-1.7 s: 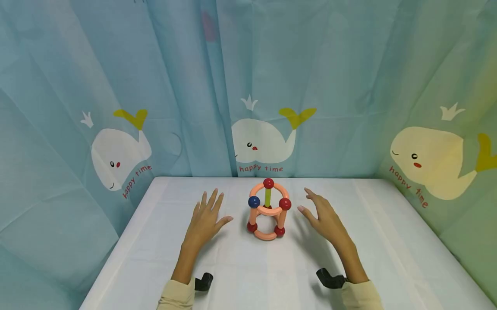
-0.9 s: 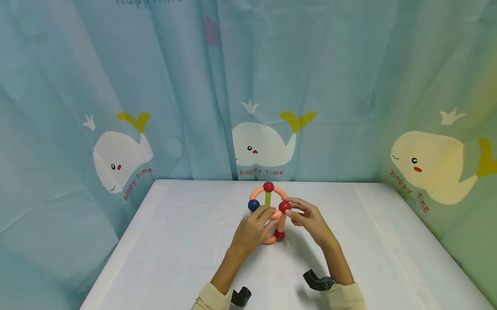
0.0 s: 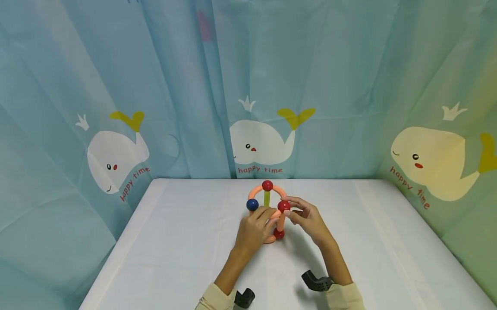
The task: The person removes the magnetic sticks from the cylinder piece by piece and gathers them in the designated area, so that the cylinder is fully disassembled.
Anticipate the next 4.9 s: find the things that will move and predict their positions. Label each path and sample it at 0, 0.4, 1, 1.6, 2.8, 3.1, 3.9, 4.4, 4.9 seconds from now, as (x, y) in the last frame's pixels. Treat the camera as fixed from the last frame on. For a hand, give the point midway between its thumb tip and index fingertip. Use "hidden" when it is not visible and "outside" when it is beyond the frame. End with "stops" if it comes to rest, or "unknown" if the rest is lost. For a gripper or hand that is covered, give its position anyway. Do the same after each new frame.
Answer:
curved peach magnetic stick: (273, 214) (273, 215) (272, 218) (273, 216) (258, 217) (259, 217) (266, 219) (275, 219) (277, 219)
curved peach magnetic stick: (255, 190) (255, 190) (255, 190) (255, 190) (256, 189) (257, 189) (251, 193) (250, 200) (250, 202)
blue magnetic ball: (252, 205) (252, 205) (252, 205) (252, 205) (254, 204) (254, 204) (258, 209) (266, 211) (269, 212)
straight peach magnetic stick: hidden hidden hidden hidden (252, 219) (252, 219) (258, 224) (265, 227) (268, 227)
left hand: (287, 216) (286, 215) (286, 219) (283, 224) (264, 202) (264, 203) (267, 210) (275, 213) (277, 214)
right hand: (293, 206) (293, 207) (293, 206) (293, 208) (290, 228) (284, 233) (288, 225) (288, 218) (292, 216)

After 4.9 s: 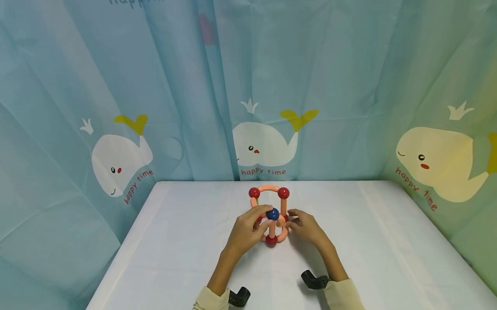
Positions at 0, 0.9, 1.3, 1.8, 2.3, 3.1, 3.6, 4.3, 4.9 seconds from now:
curved peach magnetic stick: (281, 221) (283, 220) (285, 218) (286, 218) (287, 218) (306, 221) (314, 230) (314, 230) (312, 225)
right hand: (296, 218) (288, 220) (290, 220) (289, 220) (290, 221) (306, 215) (318, 220) (321, 226) (322, 222)

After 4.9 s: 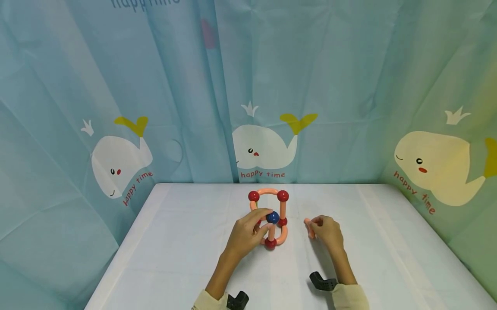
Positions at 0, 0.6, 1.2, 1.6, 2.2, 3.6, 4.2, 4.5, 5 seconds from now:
curved peach magnetic stick: (254, 207) (254, 207) (253, 207) (259, 216) (260, 217) (263, 220) (264, 221) (265, 223) (264, 228)
right hand: (321, 224) (321, 224) (314, 215) (293, 226) (295, 225) (287, 213) stops

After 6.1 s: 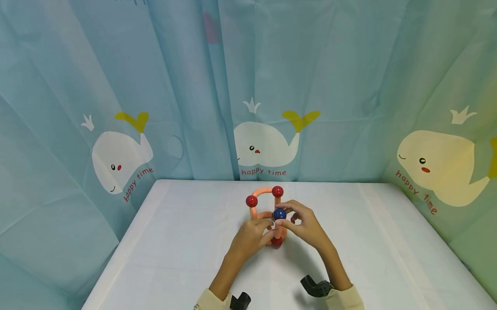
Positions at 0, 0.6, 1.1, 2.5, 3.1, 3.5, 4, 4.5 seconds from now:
blue magnetic ball: (280, 214) (280, 215) (280, 214) (289, 205) (304, 199) (303, 192) (297, 187) (297, 188)
right hand: (286, 215) (287, 216) (287, 217) (297, 207) (312, 197) (310, 191) (307, 187) (306, 188)

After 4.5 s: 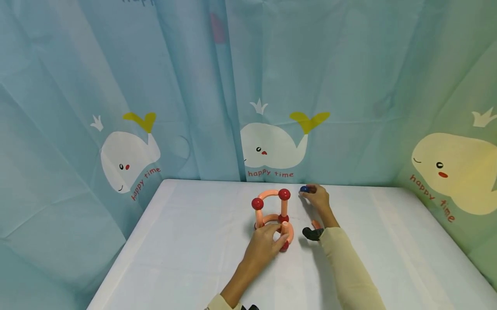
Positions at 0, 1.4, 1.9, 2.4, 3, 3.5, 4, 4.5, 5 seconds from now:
left hand: (296, 233) (295, 233) (296, 243) stops
right hand: (314, 190) (316, 190) (320, 186) (295, 220) (291, 239) (293, 240) (293, 239) (294, 240) (297, 235)

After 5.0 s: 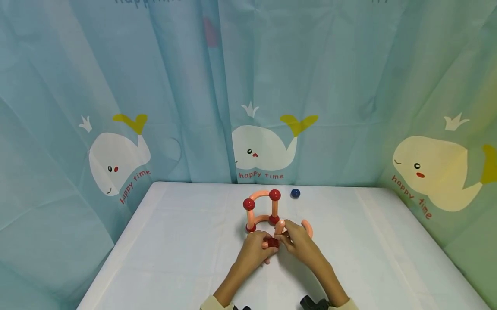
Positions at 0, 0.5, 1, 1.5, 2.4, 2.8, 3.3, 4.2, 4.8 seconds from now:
straight peach magnetic stick: (280, 228) (280, 225) (283, 226) (308, 219) (349, 233) stops
right hand: (287, 234) (286, 230) (290, 224) (317, 211) (360, 232) (361, 235) (363, 233) (362, 233) (365, 227)

